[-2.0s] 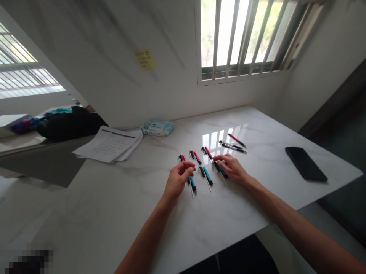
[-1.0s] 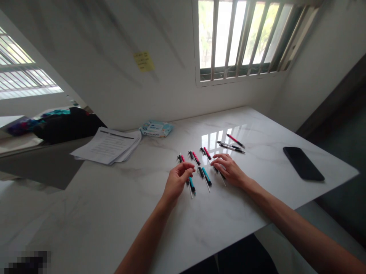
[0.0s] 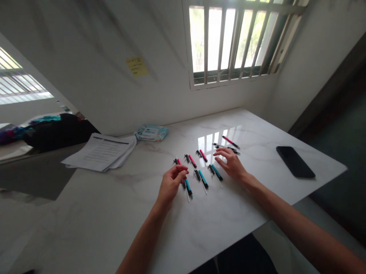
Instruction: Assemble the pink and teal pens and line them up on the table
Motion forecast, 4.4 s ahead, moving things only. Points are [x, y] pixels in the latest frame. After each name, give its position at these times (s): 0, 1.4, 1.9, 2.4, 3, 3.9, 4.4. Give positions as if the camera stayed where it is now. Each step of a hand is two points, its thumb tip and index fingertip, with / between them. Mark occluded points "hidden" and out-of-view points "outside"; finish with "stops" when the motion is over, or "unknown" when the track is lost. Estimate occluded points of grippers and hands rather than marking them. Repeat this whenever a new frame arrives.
pink pen: [230, 142] [240, 137] [245, 138] [246, 139] [216, 133] [190, 170] [191, 167]
black pen: [229, 151] [247, 150] [245, 148] stops
left hand: [189, 171]/[188, 169] [178, 167]/[178, 167] [178, 167]/[178, 166] [178, 167]/[178, 167] [182, 169]/[183, 169] [193, 173]/[195, 168] [190, 171]/[193, 168]
right hand: [217, 157]/[213, 156] [240, 145]/[237, 141] [246, 140]/[244, 139] [243, 143]/[245, 142] [222, 136]/[217, 134] [201, 158]/[210, 166] [199, 162]/[200, 167]

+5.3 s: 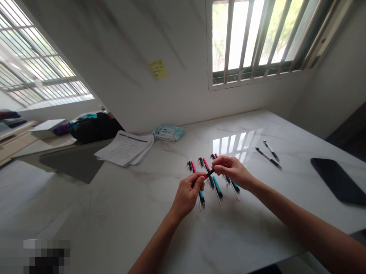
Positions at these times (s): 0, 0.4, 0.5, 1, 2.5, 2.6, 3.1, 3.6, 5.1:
black pen grip section: [211, 172] [209, 171] [208, 170] [205, 168] [206, 168] [207, 168] [207, 168] [207, 166] [229, 151]
right hand: [214, 169]/[213, 167] [221, 160]/[220, 156] [224, 156]/[223, 153] [225, 150]/[222, 149] [208, 170]/[204, 159] [208, 170]/[204, 159] [208, 173]/[205, 158] [209, 168]/[204, 159] [229, 151]/[225, 150]

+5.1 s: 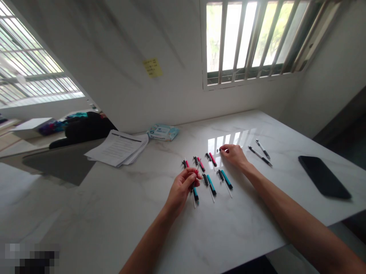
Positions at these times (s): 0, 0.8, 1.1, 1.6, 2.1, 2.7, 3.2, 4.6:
pink pen: [196, 177] [194, 173] [193, 176] [183, 177] [174, 170] [180, 174] [183, 176] [190, 168]
thin white pen refill: [199, 166] [197, 169] [200, 168] [196, 177] [203, 167] [227, 156] hidden hidden
left hand: [198, 174]/[197, 173] [198, 174]/[197, 172] [200, 176]/[200, 176] [197, 175]/[197, 173] [186, 168]/[185, 167] [194, 172]/[192, 171] [199, 176]/[195, 172] [192, 171]/[196, 167]
right hand: [223, 150]/[219, 149] [200, 174]/[196, 170] [202, 165]/[201, 165] [194, 182]/[195, 180] [204, 168]/[204, 164] [226, 150]/[226, 152] [209, 170]/[204, 159] [221, 153]/[216, 151]

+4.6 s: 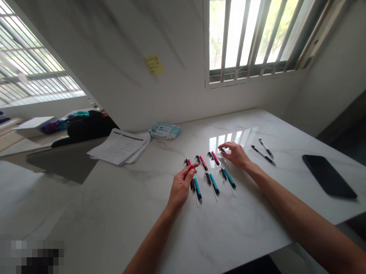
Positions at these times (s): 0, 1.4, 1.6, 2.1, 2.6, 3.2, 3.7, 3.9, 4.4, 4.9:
pink pen: [193, 167] [206, 164] [207, 153] [232, 148] [235, 148] [231, 153] [230, 154] stops
left hand: [195, 169]/[198, 165] [203, 174]/[199, 172] [199, 171]/[194, 171] [199, 172]/[195, 173] [199, 171]/[195, 172] [199, 172]/[194, 173] [203, 174]/[201, 175] [205, 176]/[203, 176] [205, 175]/[204, 171] [202, 174]/[199, 172]
right hand: [223, 152]/[218, 149] [210, 160]/[210, 157] [216, 153]/[218, 151] [234, 153]/[233, 151] [234, 155]/[235, 156] [232, 155]/[230, 156] [213, 164]/[212, 160] [205, 178]/[204, 174] [208, 168]/[208, 164] [225, 151]/[222, 151]

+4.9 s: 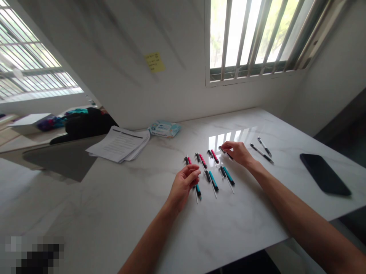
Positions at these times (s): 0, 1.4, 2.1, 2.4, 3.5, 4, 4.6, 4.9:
black pen: [261, 153] [261, 153] [238, 139] [195, 174] [199, 169] [202, 171] [200, 168] [199, 169]
left hand: [202, 171]/[199, 169] [202, 172]/[200, 170] [195, 165]/[201, 169] [191, 163]/[199, 165] [200, 169]/[203, 175] stops
right hand: [224, 150]/[221, 149] [226, 147]/[222, 147] [234, 141]/[228, 140] [204, 176]/[195, 182] [202, 168]/[204, 170] [204, 167]/[204, 169] [203, 166]/[203, 169] [203, 167]/[200, 167]

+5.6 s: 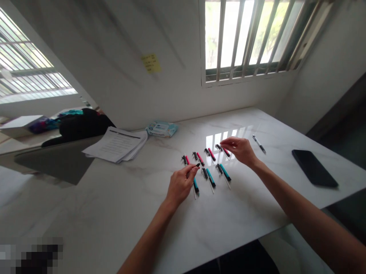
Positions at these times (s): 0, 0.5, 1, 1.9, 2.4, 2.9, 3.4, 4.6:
left hand: [197, 168]/[199, 171] [191, 169]/[192, 169] [197, 169]/[196, 168] [197, 168]/[196, 172] [199, 168]/[198, 173] [201, 169]/[200, 173] stops
right hand: [221, 147]/[221, 146] [232, 161]/[230, 159] [198, 162]/[212, 168] [201, 166]/[199, 159] [202, 166]/[200, 156] [203, 166]/[202, 157] [203, 166]/[201, 156] [205, 166]/[204, 155]

